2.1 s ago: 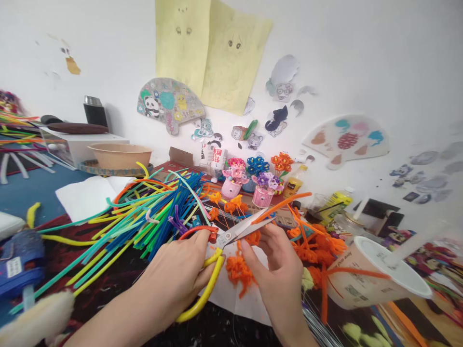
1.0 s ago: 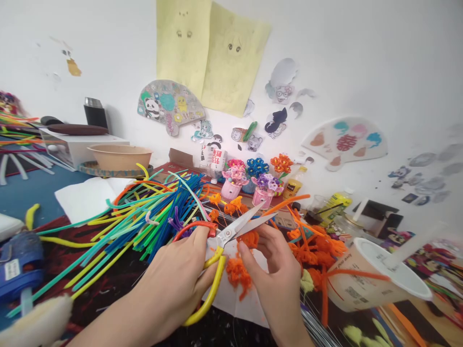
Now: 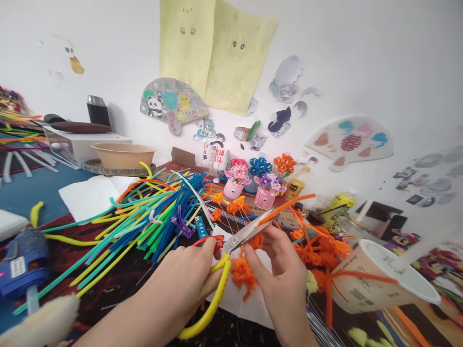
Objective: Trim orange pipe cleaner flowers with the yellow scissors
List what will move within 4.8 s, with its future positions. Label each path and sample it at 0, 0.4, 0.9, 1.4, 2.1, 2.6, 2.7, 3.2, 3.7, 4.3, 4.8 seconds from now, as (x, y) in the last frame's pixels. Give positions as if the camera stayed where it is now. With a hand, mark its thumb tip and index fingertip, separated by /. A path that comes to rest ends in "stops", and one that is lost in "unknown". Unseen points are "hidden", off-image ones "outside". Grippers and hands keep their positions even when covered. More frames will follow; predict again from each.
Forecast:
yellow and red handled scissors: (226, 252) (226, 251) (225, 251) (229, 258) stops
orange pipe cleaner flower: (260, 229) (260, 228) (260, 226) (264, 238) (263, 236) (262, 237) (262, 238) (260, 240) stops
left hand: (219, 261)/(211, 263) (223, 262)/(215, 265) (222, 260)/(214, 268) (230, 266)/(221, 274) (228, 269)/(220, 276) (230, 268)/(221, 278) (229, 267)/(222, 276) (229, 269)/(218, 278) (230, 268)/(220, 275) (233, 267)/(222, 277) (233, 271)/(222, 277)
right hand: (248, 248)/(256, 230) (247, 249)/(256, 228) (266, 240)/(257, 234) (264, 240)/(260, 239) (264, 243)/(264, 253) (262, 246)/(260, 254) (262, 247)/(259, 255) (263, 242)/(259, 246) (261, 243)/(255, 250) (267, 240)/(260, 247) (265, 244)/(258, 253)

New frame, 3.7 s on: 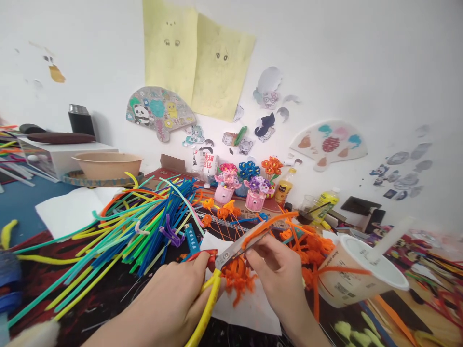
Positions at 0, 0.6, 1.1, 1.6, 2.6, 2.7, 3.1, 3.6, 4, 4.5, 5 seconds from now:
yellow and red handled scissors: (218, 268) (217, 269) (218, 269) (216, 269) (214, 266) (215, 263) (229, 253) (223, 254) (225, 254) stops
orange pipe cleaner flower: (245, 245) (244, 245) (243, 247) (244, 249) (236, 250) (237, 248) (247, 242) stops
left hand: (218, 275)/(210, 284) (220, 274)/(212, 285) (221, 278)/(211, 285) (221, 277)/(210, 289) (216, 272)/(206, 283) (218, 271)/(208, 283) (237, 263)/(221, 276) (226, 264)/(212, 269) (225, 261)/(216, 271) (225, 263)/(215, 274) (229, 263)/(216, 273)
right hand: (247, 248)/(241, 255) (252, 244)/(246, 252) (250, 248)/(244, 258) (254, 243)/(248, 249) (247, 244)/(240, 248) (248, 243)/(243, 245) (260, 234)/(257, 240) (255, 238)/(252, 243) (254, 237)/(253, 244) (258, 234)/(256, 242) (259, 237)/(258, 244)

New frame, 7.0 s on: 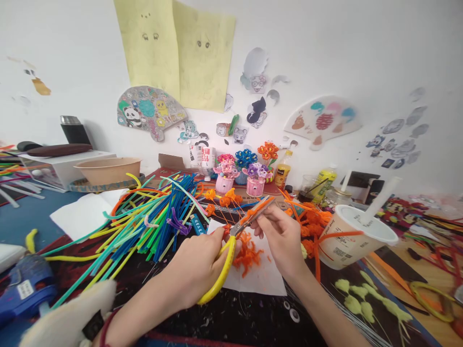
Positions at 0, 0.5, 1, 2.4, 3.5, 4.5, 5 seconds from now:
left hand: (237, 245)/(224, 256) (239, 243)/(226, 259) (238, 244)/(225, 256) (244, 246)/(226, 272) (243, 251)/(228, 262) (238, 246)/(225, 260) (240, 247)/(226, 259)
right hand: (258, 216)/(256, 223) (260, 213)/(258, 218) (261, 216)/(258, 222) (260, 213)/(260, 221) (267, 214)/(266, 221) (264, 214)/(265, 224) (262, 213)/(261, 222)

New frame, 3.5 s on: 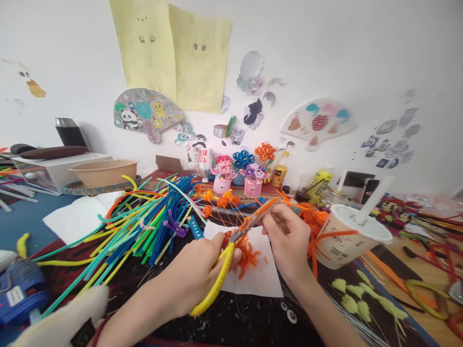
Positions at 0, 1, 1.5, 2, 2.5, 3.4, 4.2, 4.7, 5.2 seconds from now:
orange pipe cleaner flower: (244, 233) (244, 233) (244, 233) (244, 234) (246, 236) (244, 236) (244, 239) (265, 241) (265, 241)
left hand: (240, 253)/(225, 264) (235, 248)/(222, 262) (236, 248)/(222, 261) (233, 248)/(224, 262) (238, 248)/(224, 265) (236, 246)/(223, 268) (238, 248)/(225, 278) (230, 228)/(253, 282) (232, 224)/(241, 285)
right hand: (263, 215)/(262, 222) (260, 215)/(261, 225) (258, 214)/(257, 223) (257, 215)/(256, 225) (262, 211)/(261, 220) (261, 212)/(260, 221) (262, 210)/(261, 220) (288, 204)/(287, 211) (286, 205)/(285, 212)

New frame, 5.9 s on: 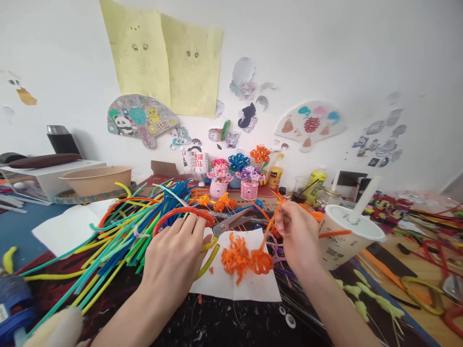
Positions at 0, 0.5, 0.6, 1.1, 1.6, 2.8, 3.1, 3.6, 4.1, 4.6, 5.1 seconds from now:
yellow and red handled scissors: (212, 232) (213, 231) (213, 231) (220, 238) (204, 225) (175, 210) (175, 209) (164, 213) (154, 211) (154, 209) (169, 210)
orange pipe cleaner flower: (263, 248) (231, 261) (230, 264) (231, 268) (233, 257) (224, 249) (224, 257) (223, 261) (201, 276) (215, 253) (217, 260)
left hand: (203, 239)/(201, 235) (236, 238)/(222, 257) (237, 238)/(220, 261) (244, 250)/(226, 266) (228, 231)/(219, 245) (202, 210)/(197, 227) (202, 211)/(199, 226) (189, 209)/(186, 224) (188, 207)/(185, 228) (184, 206)/(184, 226) (193, 212)/(182, 232)
right hand: (281, 205)/(283, 215) (251, 216)/(251, 227) (250, 217)/(249, 228) (248, 215)/(243, 228) (230, 239)/(216, 259) (227, 270)/(228, 245) (231, 292)/(232, 257) (226, 307)/(210, 244) (208, 289)/(208, 250) (206, 261)/(211, 259) (214, 270)/(204, 271)

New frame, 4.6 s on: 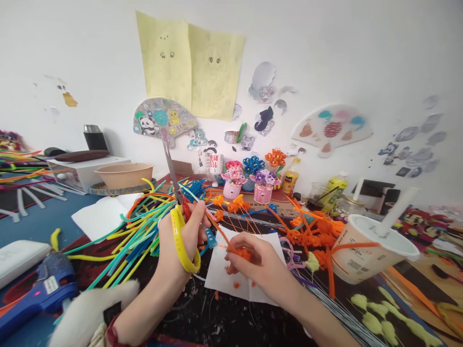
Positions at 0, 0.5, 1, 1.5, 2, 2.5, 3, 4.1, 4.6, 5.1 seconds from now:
yellow and red handled scissors: (180, 203) (192, 206) (190, 209) (225, 223) (237, 240) (236, 238) (239, 245) (242, 249) stops
orange pipe cleaner flower: (235, 251) (238, 257) (235, 262) (265, 211) (262, 217) (263, 219) (262, 224) (265, 229) (270, 225) (267, 226)
left hand: (207, 203)/(206, 222) (213, 209)/(203, 227) (214, 203)/(205, 223) (237, 224)/(225, 238) (246, 243)/(234, 260) (242, 246)/(230, 259) (249, 252)/(236, 268) (252, 256)/(240, 273) (253, 249)/(239, 267) (251, 257)/(236, 276)
right hand: (225, 257)/(229, 256) (237, 265)/(226, 266) (249, 283)/(235, 259) (263, 222)/(265, 213) (253, 229)/(262, 222) (268, 217)/(261, 223) (264, 223)/(263, 229) (266, 230)/(269, 239) (273, 222)/(273, 231) (272, 226)/(274, 237)

